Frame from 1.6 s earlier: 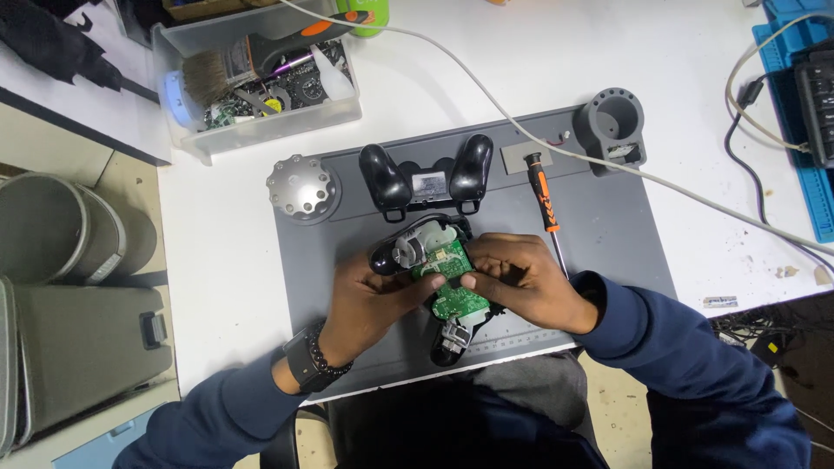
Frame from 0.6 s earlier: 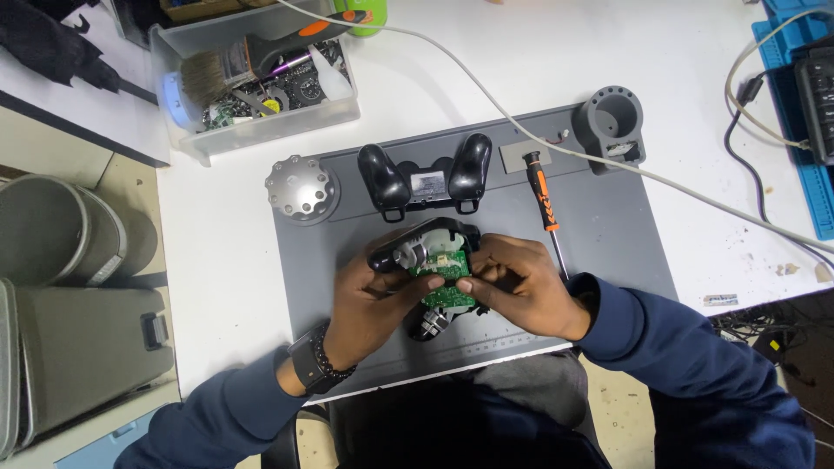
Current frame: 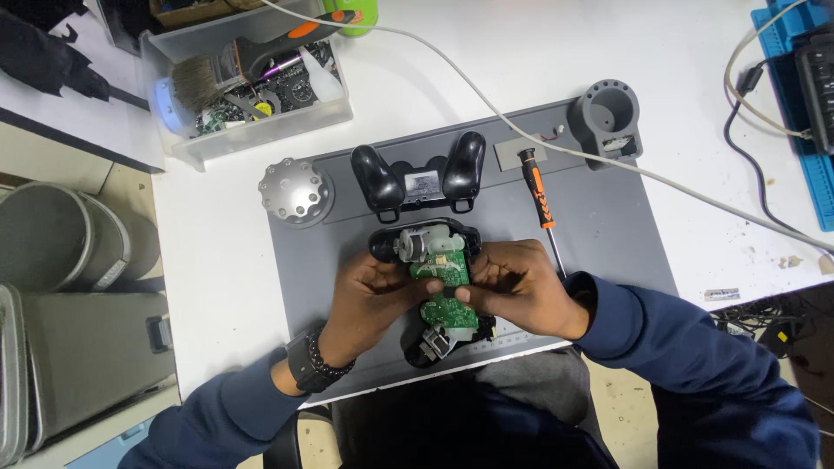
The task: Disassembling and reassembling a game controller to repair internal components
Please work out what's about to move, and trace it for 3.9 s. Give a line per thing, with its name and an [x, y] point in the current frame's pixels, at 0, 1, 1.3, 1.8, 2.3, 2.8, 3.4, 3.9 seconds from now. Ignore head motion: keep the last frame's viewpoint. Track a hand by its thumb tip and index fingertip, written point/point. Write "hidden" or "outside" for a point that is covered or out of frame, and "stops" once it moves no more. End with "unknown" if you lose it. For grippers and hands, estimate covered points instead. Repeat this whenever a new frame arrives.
open controller half with green circuit board: [440, 284] [444, 282] [442, 281] [434, 282] [430, 299] [396, 255] [411, 268] [423, 263]
left hand: [437, 286]/[431, 248] [446, 293]/[437, 267] [443, 288]/[448, 278] [433, 291]/[430, 281] [447, 305]/[441, 251] [409, 250]/[395, 218] [425, 285]/[418, 239] [427, 291]/[430, 253]
right hand: [458, 290]/[476, 288] [467, 286]/[484, 287] [465, 287]/[477, 285] [446, 286]/[446, 271] [445, 292]/[444, 273] [442, 240]/[422, 199] [430, 262]/[430, 233] [443, 256]/[451, 224]

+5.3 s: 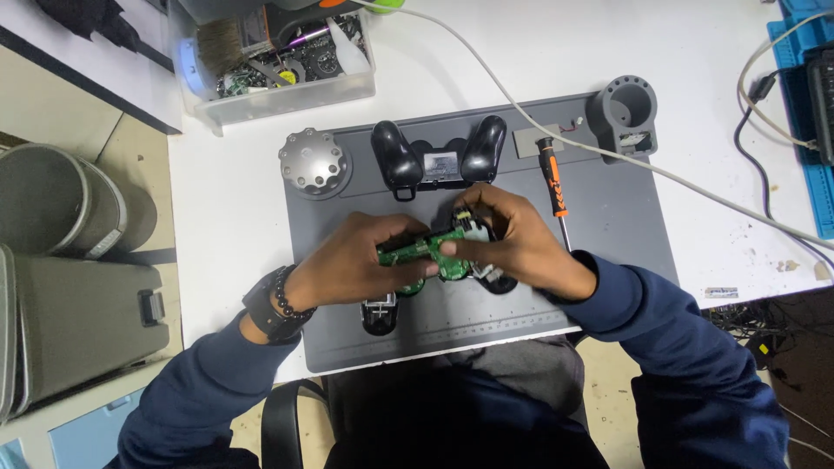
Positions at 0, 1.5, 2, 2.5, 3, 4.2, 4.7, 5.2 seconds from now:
open controller half with green circuit board: [430, 261] [336, 156] [351, 182] [315, 201] [298, 229] [292, 152] [296, 154] [306, 162]
left hand: [430, 267]/[432, 239] [340, 155]/[353, 137] [361, 187]/[365, 165] [325, 211]/[328, 209] [311, 228]/[311, 212] [301, 156]/[292, 131] [292, 156]/[287, 127] [304, 164]/[302, 133]
right hand: [443, 243]/[445, 209] [643, 199]/[652, 180] [680, 151]/[664, 137] [685, 129]/[660, 113] [654, 117]/[654, 102] [653, 114]/[659, 124] [468, 174]/[458, 166] [471, 263]/[463, 253]

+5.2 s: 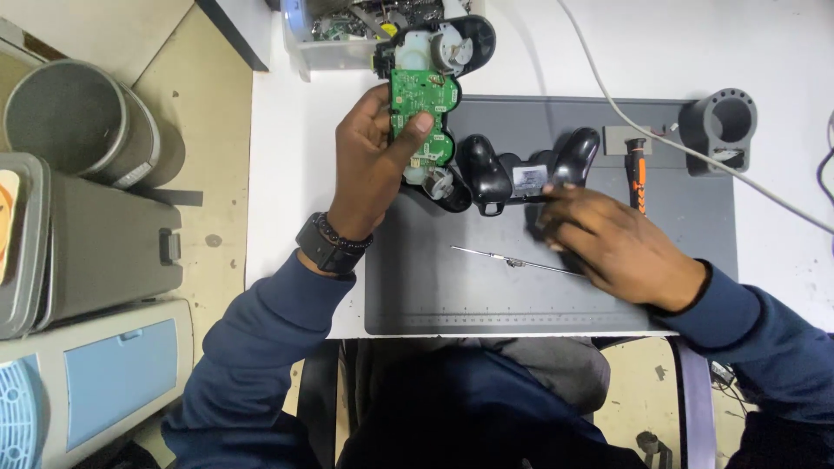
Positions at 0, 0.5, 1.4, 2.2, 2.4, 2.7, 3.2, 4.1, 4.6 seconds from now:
open controller half with green circuit board: [426, 115] [471, 153] [497, 182] [499, 185] [499, 187] stops
left hand: [430, 116]/[423, 84] [480, 159]/[454, 134] [501, 190]/[480, 178] [511, 192]/[485, 180] [504, 195]/[477, 183] [505, 195]/[478, 181] [513, 200]/[483, 184] [512, 203]/[491, 186] [517, 217]/[500, 177]
right hand: [559, 248]/[549, 236] [527, 220]/[528, 218] [515, 204]/[522, 201] [510, 204]/[516, 198] [509, 205]/[517, 199] [510, 203]/[516, 200] [510, 208]/[515, 198] [508, 209]/[513, 192] [511, 207]/[515, 191]

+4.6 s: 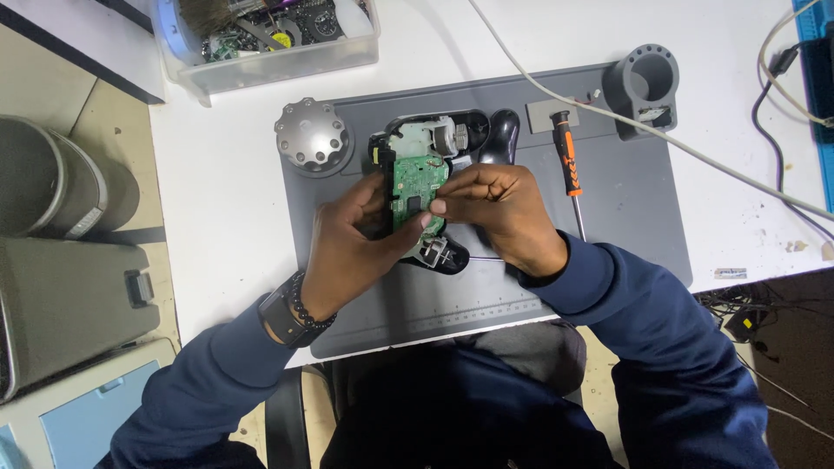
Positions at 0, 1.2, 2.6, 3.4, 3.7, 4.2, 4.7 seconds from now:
open controller half with green circuit board: [420, 193] [403, 184] [395, 174] stops
long red-handled screwdriver: [494, 258] [494, 258] [612, 329] [587, 265] [592, 268] [584, 265] [583, 262]
left hand: [434, 218]/[414, 178] [410, 205]/[402, 173] [401, 199]/[390, 160] [403, 197]/[392, 160] [402, 198]/[391, 158] [403, 198]/[393, 161] [404, 199]/[396, 166]
right hand: [435, 205]/[438, 187] [514, 205]/[511, 173] [774, 408]/[748, 371] [711, 337]/[765, 338] [717, 330]/[770, 330] [701, 332]/[763, 337] [687, 324]/[757, 331]

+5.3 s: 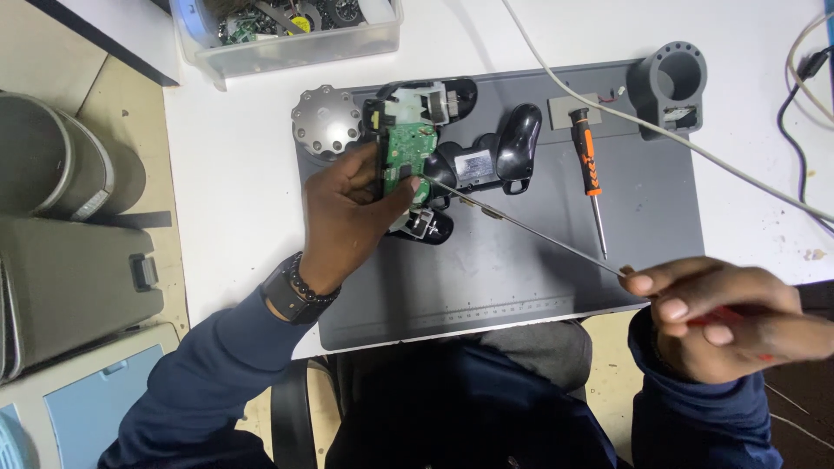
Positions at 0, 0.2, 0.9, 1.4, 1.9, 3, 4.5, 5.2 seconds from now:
open controller half with green circuit board: [409, 159] [404, 153] [391, 143] [383, 135] [376, 130] [366, 120] [358, 111] [372, 123]
long red-handled screwdriver: [586, 258] [594, 241] [548, 232] [527, 233] [520, 211] [503, 205] [501, 200] [495, 216]
left hand: [415, 183]/[403, 146] [409, 181]/[395, 142] [396, 171]/[374, 150] [387, 166]/[368, 152] [379, 155]/[351, 135] [364, 143]/[346, 126] [361, 138]/[336, 119] [371, 149]/[349, 134]
right hand: [671, 329]/[732, 334] [656, 300]/[709, 289] [587, 292]/[636, 245] [573, 262]/[581, 259] [568, 255]/[574, 232] [552, 243]/[539, 213] [554, 225]/[554, 231] [549, 247]/[521, 238]

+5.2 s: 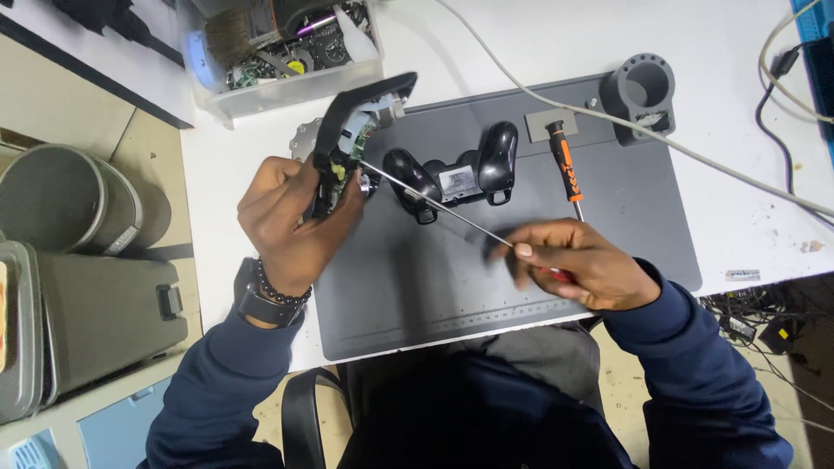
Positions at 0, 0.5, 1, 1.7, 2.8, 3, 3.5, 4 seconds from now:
right hand: [523, 250]/[498, 243] [501, 243]/[509, 245] [519, 245]/[514, 247] [519, 247]/[522, 237] [512, 267]/[485, 230] [499, 264]/[498, 244] [523, 238]/[522, 230] [520, 258]/[516, 246]

